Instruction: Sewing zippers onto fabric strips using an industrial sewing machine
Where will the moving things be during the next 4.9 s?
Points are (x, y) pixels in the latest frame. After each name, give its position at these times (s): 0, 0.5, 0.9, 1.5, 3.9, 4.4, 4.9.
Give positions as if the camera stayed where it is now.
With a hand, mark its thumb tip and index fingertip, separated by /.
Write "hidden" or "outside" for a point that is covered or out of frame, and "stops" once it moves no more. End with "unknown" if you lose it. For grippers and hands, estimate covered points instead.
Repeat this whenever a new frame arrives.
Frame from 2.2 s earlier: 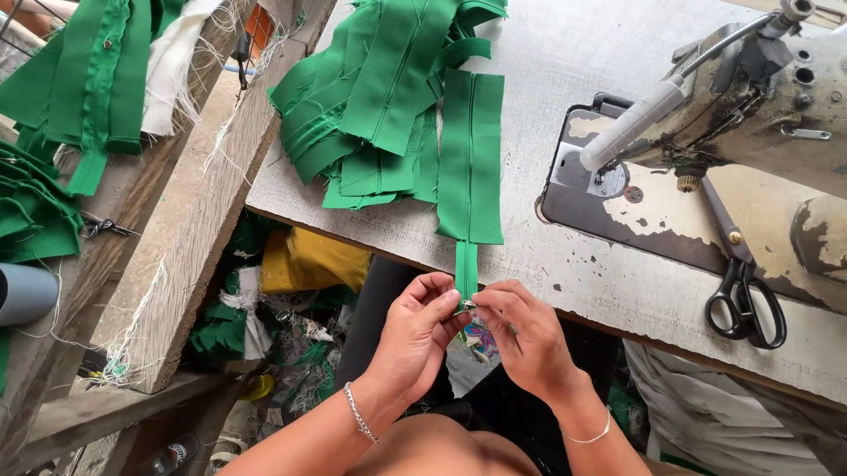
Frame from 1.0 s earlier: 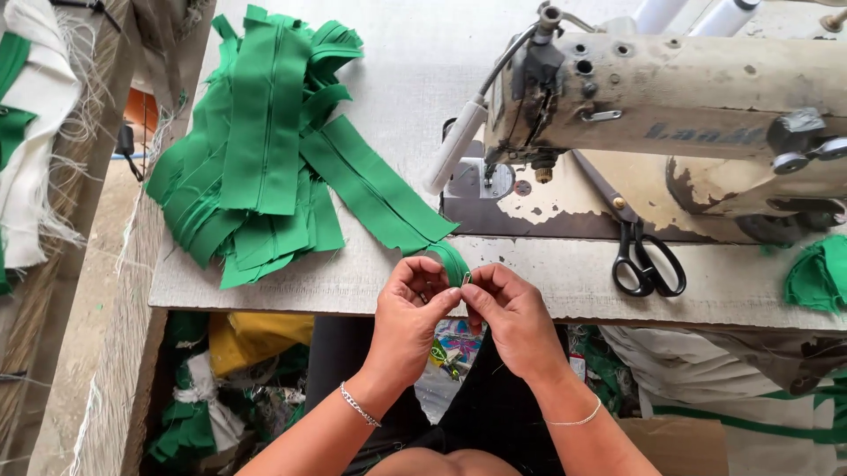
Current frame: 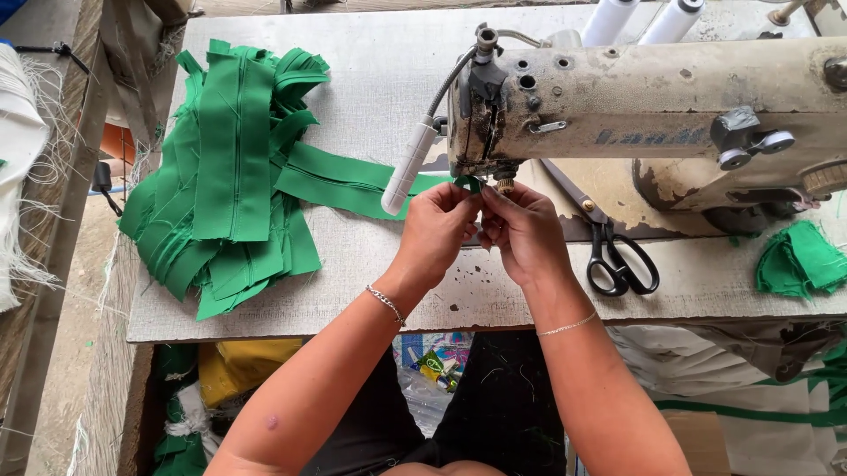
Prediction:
green fabric strip with zipper: (360, 186) (483, 242) (450, 229) (401, 329) hidden hidden hidden
left hand: (488, 197)/(484, 208) (491, 352)/(480, 368) (477, 288)/(470, 266) (410, 366)/(407, 352) (404, 291)/(421, 276) (387, 332)/(422, 296) (413, 304)/(419, 295)
right hand: (486, 189)/(485, 201) (497, 345)/(505, 357) (515, 329)/(542, 349) (400, 262)/(410, 213) unknown

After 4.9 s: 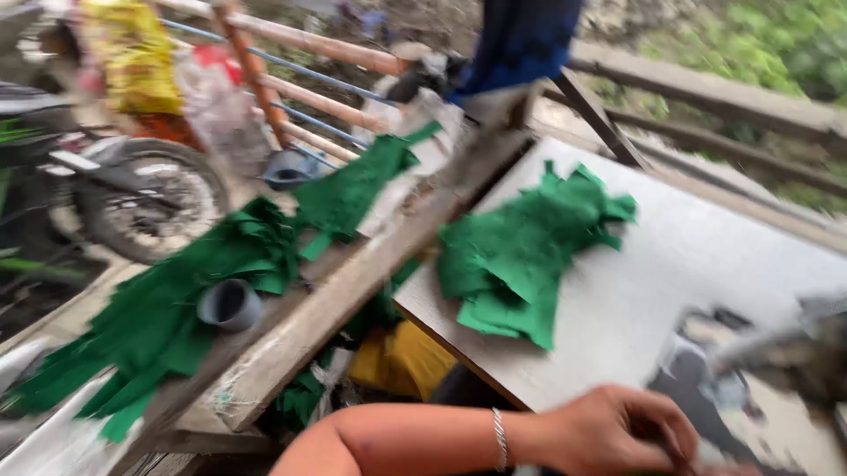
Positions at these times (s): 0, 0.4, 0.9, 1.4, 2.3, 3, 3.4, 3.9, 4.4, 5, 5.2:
green fabric strip with zipper: hidden outside outside outside (623, 429) (642, 427) (655, 430) (655, 419) (627, 388) (607, 364) (610, 361)
left hand: (679, 454)/(687, 450) outside outside outside/(689, 475) (694, 434)/(682, 425) (707, 428)/(694, 426) (713, 423)/(702, 413) (713, 410)/(702, 401) (701, 433)/(716, 423) (711, 420)/(714, 407) (714, 417)/(722, 401)

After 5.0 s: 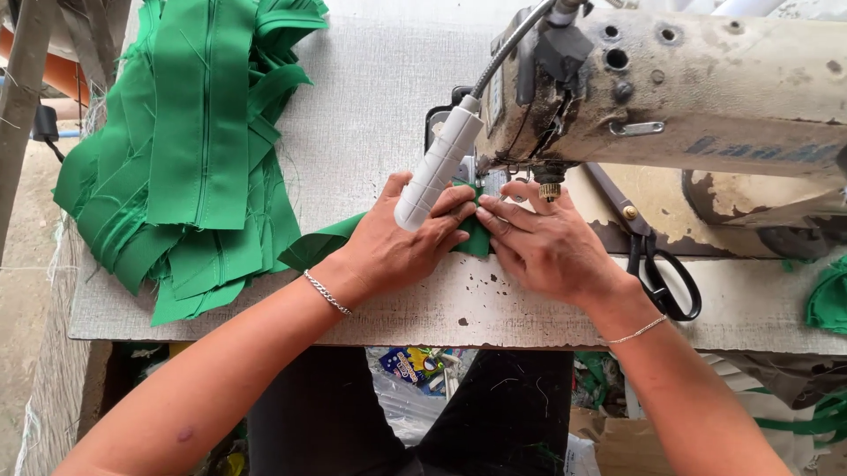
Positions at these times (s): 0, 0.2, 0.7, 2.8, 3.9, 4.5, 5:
green fabric strip with zipper: (357, 234) (357, 230) (355, 234) (368, 217) (363, 200) (369, 200) (364, 208)
left hand: (468, 232)/(472, 210) (469, 227)/(474, 200) (472, 233)/(471, 205) (471, 225)/(468, 190) (463, 208)/(475, 191) (461, 211)/(476, 193) (461, 228)/(473, 211)
right hand: (492, 242)/(477, 218) (495, 236)/(477, 211) (496, 236)/(477, 213) (764, 246)/(757, 307) (764, 259)/(843, 232) (792, 281)/(775, 254) (795, 275)/(775, 247)

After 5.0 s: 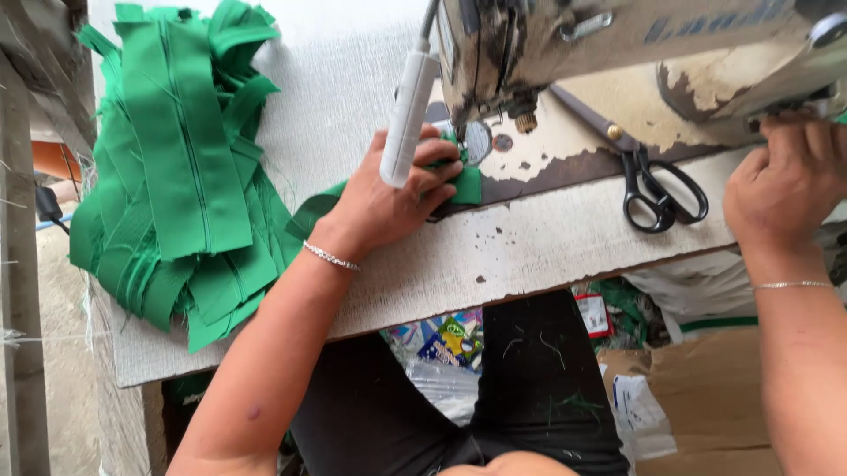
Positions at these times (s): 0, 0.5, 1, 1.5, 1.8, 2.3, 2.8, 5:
left hand: (451, 190)/(458, 171) (457, 190)/(460, 167) (460, 191)/(458, 160) (464, 170)/(457, 164) (469, 170)/(449, 166) (463, 167)/(452, 156) (450, 168)/(453, 159) (469, 219)/(463, 172)
right hand: (790, 147)/(763, 126) (627, 150)/(622, 153) (473, 178)/(474, 170) (478, 167)/(472, 169) (478, 170)/(472, 171) (472, 172)/(471, 170) (468, 175)/(469, 164) (483, 187)/(469, 176)

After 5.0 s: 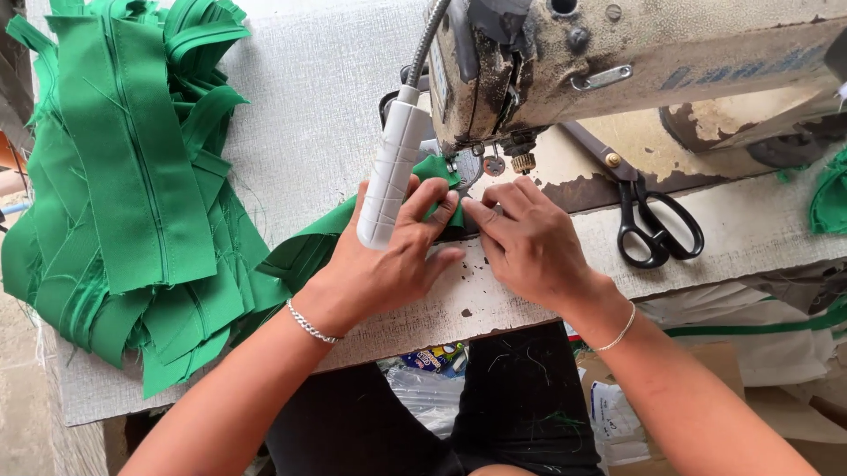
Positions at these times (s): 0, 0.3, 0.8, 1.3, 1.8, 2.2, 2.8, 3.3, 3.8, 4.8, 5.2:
green fabric strip with zipper: (347, 221) (342, 226) (338, 229) (343, 224) (339, 221) (336, 209) (338, 214) (334, 219) (332, 206) (340, 205) (339, 205)
left hand: (460, 253)/(455, 200) (463, 264)/(449, 211) (460, 269)/(449, 206) (466, 266)/(448, 209) (458, 259)/(449, 205) (461, 257)/(447, 199) (460, 258)/(441, 204) (444, 188)/(432, 193) (440, 192)/(435, 195) (456, 182)/(445, 185) (458, 192)/(444, 190)
right hand: (477, 219)/(462, 207) (485, 222)/(467, 208) (483, 222)/(457, 205) (478, 223)/(454, 201) (481, 225)/(453, 202) (479, 214)/(456, 193) (462, 195)/(461, 189) (465, 191)/(462, 190) (463, 194)/(464, 189) (463, 187)/(461, 188) (465, 195)/(462, 198)

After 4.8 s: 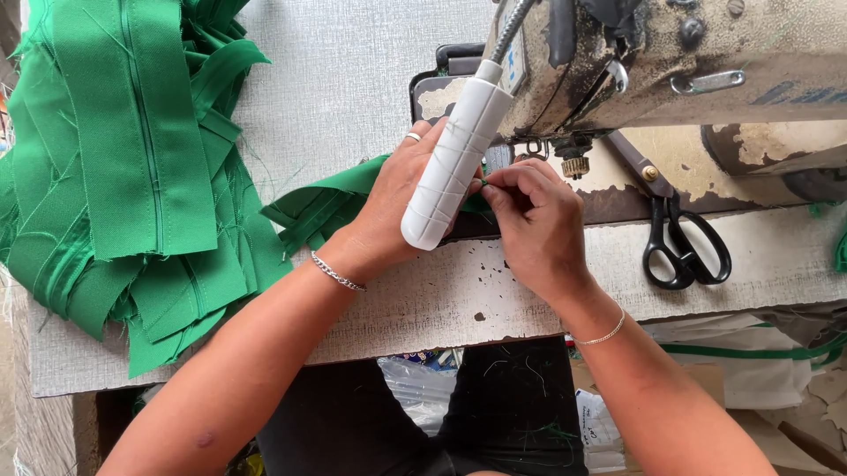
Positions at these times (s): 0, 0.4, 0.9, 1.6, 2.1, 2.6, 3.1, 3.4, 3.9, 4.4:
green fabric strip with zipper: (355, 188) (354, 187) (353, 195) (352, 194) (350, 196) (344, 181) (349, 181) (352, 180) (352, 180) (346, 171)
left hand: (485, 178)/(472, 180) (484, 188)/(470, 185) (481, 185)/(470, 168) (472, 218)/(460, 212) (447, 214)/(461, 211) (449, 208)/(458, 189) (477, 221)/(455, 195) (481, 219)/(471, 179) (481, 220)/(474, 174) (472, 220)/(471, 169)
right hand: (488, 184)/(486, 184) (489, 193)/(486, 195) (486, 202)/(486, 198) (502, 219)/(479, 202) (500, 224)/(482, 209) (499, 214)/(488, 196) (505, 211)/(480, 187) (507, 207)/(480, 180) (505, 211)/(479, 184) (504, 207)/(482, 169)

